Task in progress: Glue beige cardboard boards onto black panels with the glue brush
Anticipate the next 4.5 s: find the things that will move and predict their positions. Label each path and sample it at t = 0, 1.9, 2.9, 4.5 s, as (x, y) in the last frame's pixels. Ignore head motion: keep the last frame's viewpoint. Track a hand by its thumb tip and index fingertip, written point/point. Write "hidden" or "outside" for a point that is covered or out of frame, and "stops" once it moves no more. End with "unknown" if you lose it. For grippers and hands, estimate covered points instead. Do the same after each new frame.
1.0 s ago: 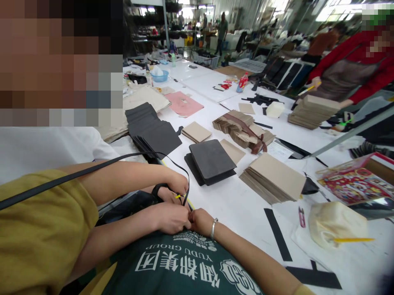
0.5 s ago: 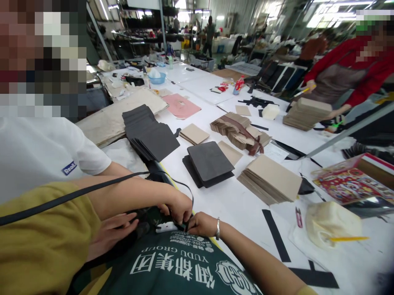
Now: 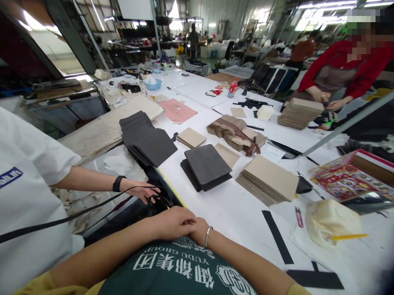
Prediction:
left hand: (195, 228)/(198, 228) (173, 193)/(178, 193) (163, 162)/(170, 162) unknown
right hand: (184, 232)/(181, 233) (201, 242)/(201, 244) (185, 198)/(181, 187) (227, 177)/(219, 180)

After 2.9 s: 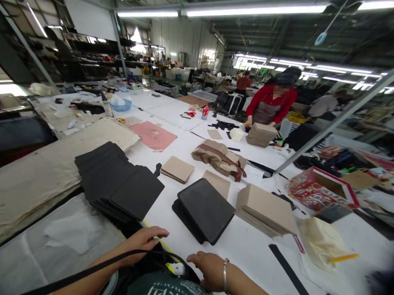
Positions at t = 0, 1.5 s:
right hand: (201, 289)/(188, 264) (234, 223)/(221, 224)

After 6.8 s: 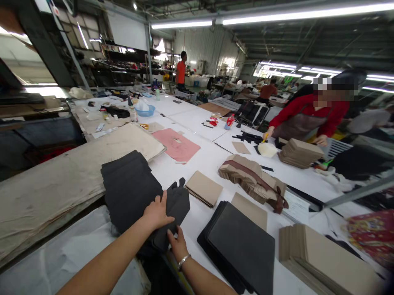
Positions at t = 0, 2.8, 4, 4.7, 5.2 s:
bundle of narrow black pieces: (169, 216) outside outside outside outside
left hand: (172, 217)/(163, 191) outside outside outside outside

